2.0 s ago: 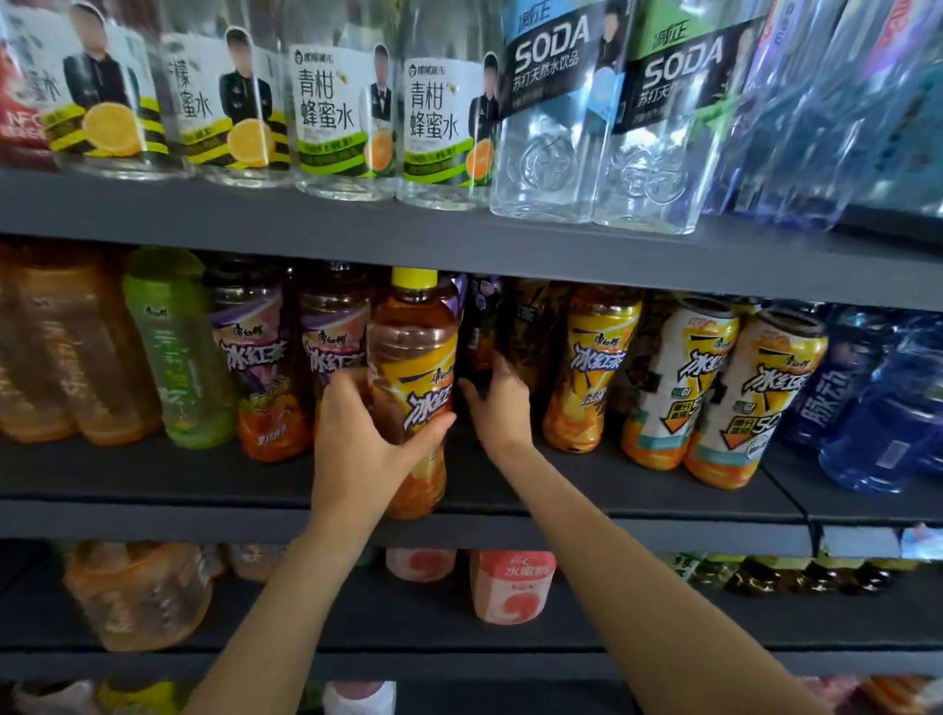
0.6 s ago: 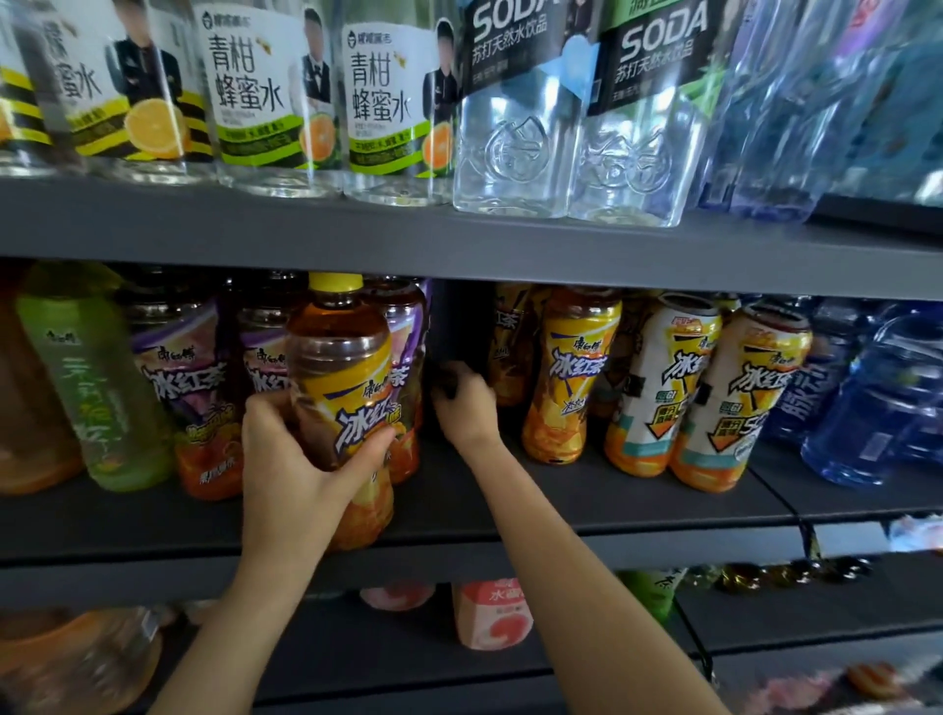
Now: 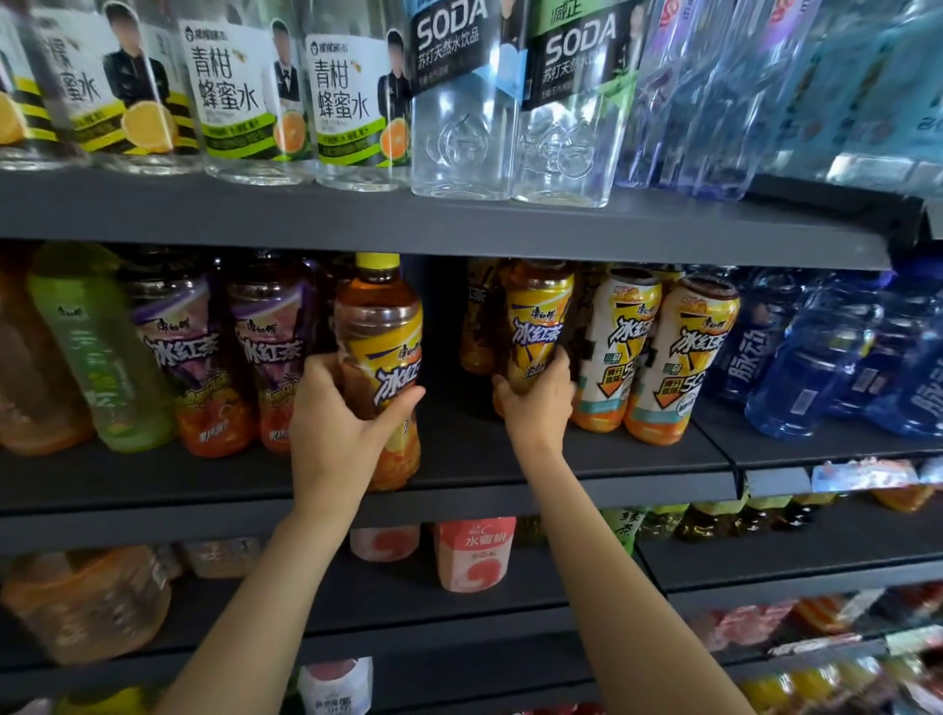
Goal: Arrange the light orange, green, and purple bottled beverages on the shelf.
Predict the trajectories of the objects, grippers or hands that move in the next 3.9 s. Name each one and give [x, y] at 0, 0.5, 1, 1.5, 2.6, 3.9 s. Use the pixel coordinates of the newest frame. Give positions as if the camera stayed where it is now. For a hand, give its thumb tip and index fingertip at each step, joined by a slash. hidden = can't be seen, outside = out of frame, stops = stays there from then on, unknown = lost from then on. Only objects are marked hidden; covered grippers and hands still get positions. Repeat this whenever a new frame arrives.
yellow-label iced tea bottle: [380, 369] [401, 366] [414, 363] [509, 346] [430, 355] [432, 349]
yellow-label iced tea bottle: [533, 332] [504, 322] [501, 328] hidden [464, 316] [481, 327]
yellow-label iced tea bottle: [480, 314] hidden hidden hidden [504, 303] hidden
left hand: [421, 387]/[356, 360] [440, 382]/[372, 354] [449, 401]/[388, 350] [536, 391]/[484, 351] [453, 392]/[411, 358] [457, 395]/[414, 352]
right hand: [500, 375]/[558, 349] [477, 360]/[531, 341] [489, 394]/[537, 353] [509, 426]/[527, 370] [455, 368]/[466, 346] [462, 371]/[484, 348]

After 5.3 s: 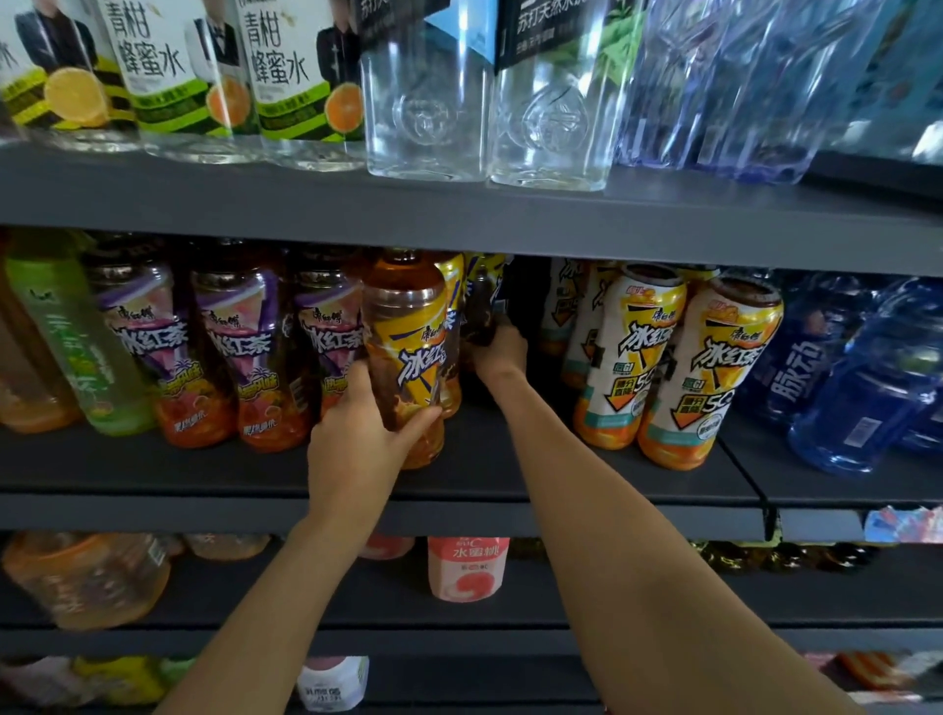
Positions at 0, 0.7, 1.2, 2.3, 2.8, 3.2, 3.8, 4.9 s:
yellow-label iced tea bottle: [408, 354] [406, 354] [407, 355] [497, 350] [506, 349] [539, 352] stops
yellow-label iced tea bottle: [449, 324] [449, 324] [474, 336] hidden hidden hidden hidden hidden
yellow-label iced tea bottle: [485, 299] [504, 292] [504, 292] hidden hidden hidden hidden hidden
white and yellow iced tea bottle: [629, 357] [629, 357] [629, 357] [629, 357] [629, 357] [629, 357] [607, 353] [575, 381]
white and yellow iced tea bottle: [709, 372] [709, 372] [709, 372] [709, 372] [709, 372] [709, 372] [746, 360] [740, 357]
left hand: [439, 400]/[368, 359] [437, 399]/[370, 355] [438, 403]/[379, 360] [511, 407]/[470, 349] [496, 412]/[476, 366] [575, 402]/[563, 373] [624, 395]/[580, 371] [598, 437]/[547, 390]
right hand: [462, 337]/[479, 323] [435, 363]/[454, 334] [461, 386]/[473, 346] [491, 439]/[500, 386] [480, 420]/[513, 387] [656, 375]/[690, 345] [711, 390]/[757, 378] [606, 366]/[624, 307]

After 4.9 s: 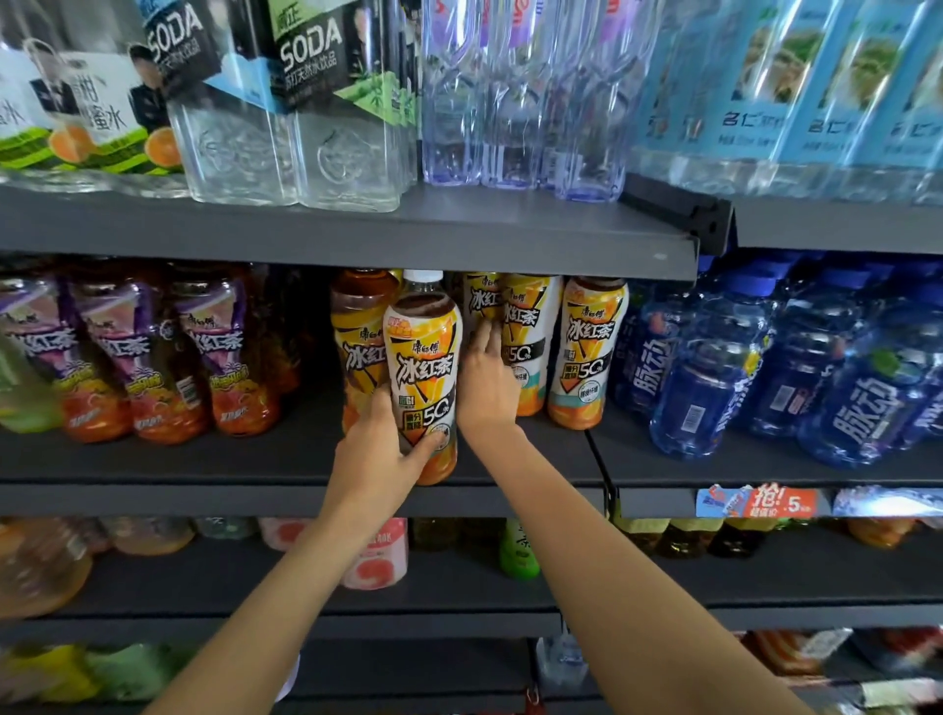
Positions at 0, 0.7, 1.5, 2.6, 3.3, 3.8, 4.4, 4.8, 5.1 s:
white and yellow iced tea bottle: [423, 376] [414, 377] [414, 376] [456, 351] [455, 351] [456, 351] [459, 350] stops
white and yellow iced tea bottle: [586, 354] [586, 354] [586, 354] [586, 354] [584, 354] [541, 354] [534, 351] stops
white and yellow iced tea bottle: [482, 307] [478, 313] [465, 317] hidden hidden hidden hidden hidden hidden
left hand: [440, 424]/[401, 384] [434, 426]/[398, 383] [435, 429]/[400, 375] [469, 388]/[441, 351] [466, 388]/[437, 345] [467, 389]/[435, 345] [476, 405]/[441, 354] stops
right hand: [476, 365]/[493, 312] [472, 356]/[498, 329] [448, 361]/[482, 347] [516, 381]/[542, 356] [551, 368]/[595, 356] [518, 376]/[551, 364] [507, 397]/[545, 377] stops

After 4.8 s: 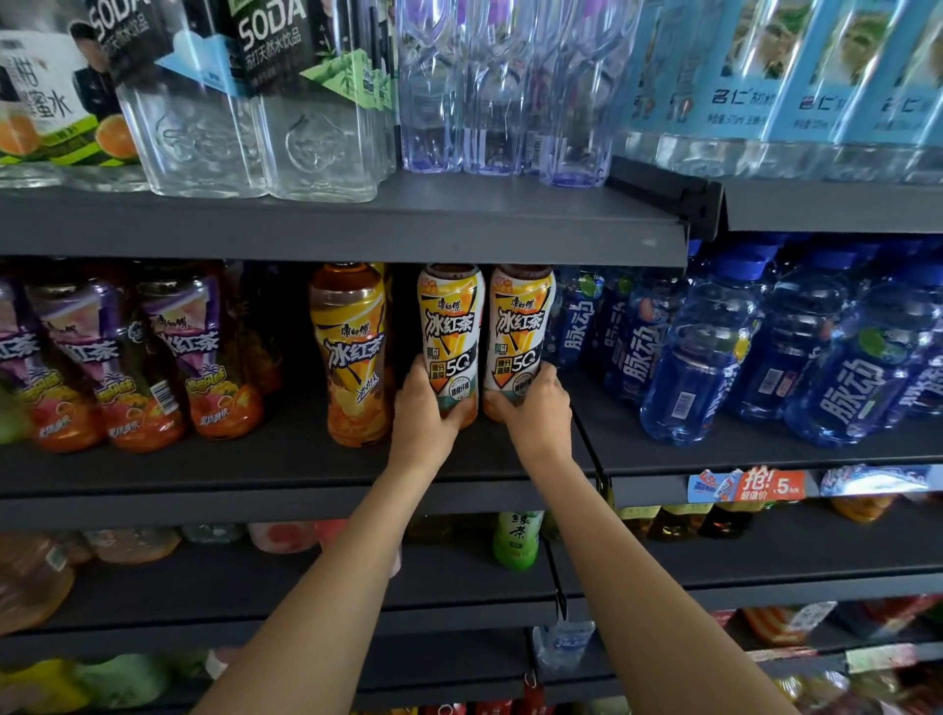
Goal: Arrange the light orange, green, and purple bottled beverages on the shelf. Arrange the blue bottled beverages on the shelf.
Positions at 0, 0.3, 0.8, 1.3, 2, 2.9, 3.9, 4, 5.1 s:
purple-label iced tea bottle: [202, 351] [202, 351] [202, 351] [202, 351] [196, 347] [198, 349] [208, 346] [203, 349] [263, 360]
blue drink bottle with lemon label: [700, 354] [700, 354] [700, 354] [700, 354] [700, 354] [700, 354] [700, 354] [700, 354] [668, 345]
left hand: [471, 401]/[433, 350] [469, 399]/[434, 349] [347, 430]/[318, 391] [340, 433]/[323, 403] [227, 403]/[169, 366] [220, 399]/[164, 368] [228, 404]/[176, 367] [216, 421]/[168, 376] [710, 397]/[646, 354]
right hand: [491, 389]/[530, 371] [491, 390]/[530, 373] [338, 390]/[385, 352] [359, 396]/[390, 371] [265, 417]/[291, 387] [262, 364]/[275, 335] [263, 367]/[276, 336] [257, 382]/[275, 341] [701, 411]/[715, 367]

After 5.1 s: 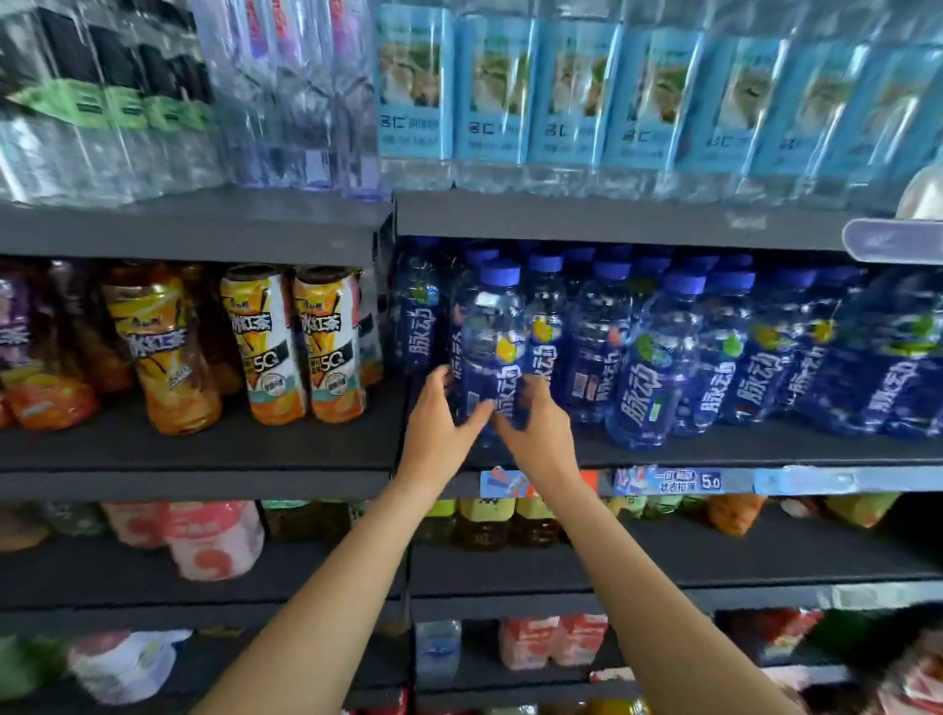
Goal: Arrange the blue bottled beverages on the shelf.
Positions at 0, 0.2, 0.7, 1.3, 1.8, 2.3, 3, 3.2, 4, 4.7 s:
blue drink bottle with lemon label: [491, 351] [428, 356] [416, 340] [420, 329] [417, 331] [415, 328] [415, 328] [415, 328] hidden hidden
blue drink bottle with lime label: [656, 364] [656, 364] [656, 364] [656, 364] [656, 364] [656, 364] [656, 364] [656, 361] [414, 360] [414, 355]
blue drink bottle with peach label: [597, 345] [597, 345] [597, 345] [597, 345] [597, 345] [597, 345] [597, 345] [597, 345] [588, 344] [483, 356]
left hand: [494, 397]/[450, 357] [448, 394]/[405, 361] [423, 378]/[391, 349] [423, 360]/[397, 338] [420, 363]/[394, 339] [417, 387]/[387, 348] [536, 413]/[530, 367] [530, 420]/[529, 364] [441, 387]/[399, 357] [438, 391]/[398, 349]
right hand: [493, 411]/[519, 371] [465, 413]/[468, 375] [475, 370]/[489, 351] [455, 323]/[506, 265] [467, 328]/[502, 267] [513, 330]/[562, 270] [615, 345]/[654, 302] [628, 358]/[707, 313] [583, 345]/[643, 332] [451, 386]/[509, 368]

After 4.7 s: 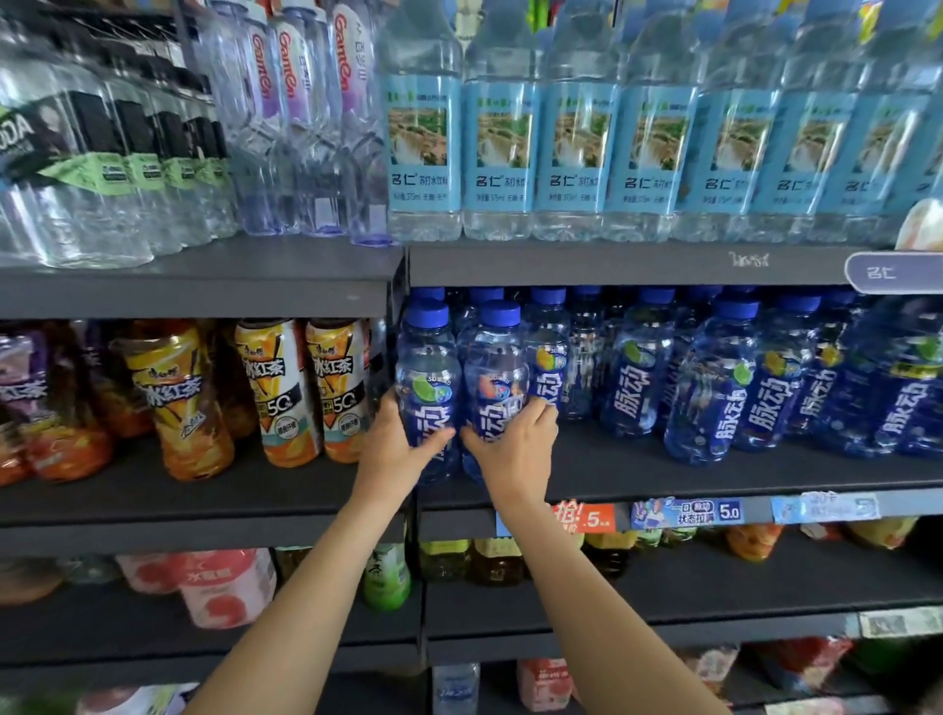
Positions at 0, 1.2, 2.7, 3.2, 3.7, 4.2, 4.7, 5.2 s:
blue drink bottle with lime label: [713, 383] [723, 383] [654, 376] [739, 383] stops
blue drink bottle with lime label: [637, 364] [637, 364] [571, 387] [568, 388] [568, 388] [571, 393] [539, 415] [543, 413]
blue drink bottle: hidden hidden hidden [641, 334] [632, 337] [647, 354] stops
blue drink bottle with lemon label: [545, 354] [545, 354] hidden hidden hidden hidden [548, 357] [567, 375]
left hand: [453, 428]/[411, 387] [640, 408]/[607, 370] [597, 421]/[537, 417] [594, 422]/[532, 416] [592, 422]/[531, 414] [600, 428]/[532, 414] [571, 449]/[496, 423] [575, 450]/[505, 425]
right hand: [465, 423]/[522, 402] [683, 403]/[734, 385] [628, 414]/[681, 385] [609, 381]/[631, 347] [579, 364]/[615, 350] [629, 368]/[649, 339] [534, 381]/[557, 357] [557, 403]/[576, 374]

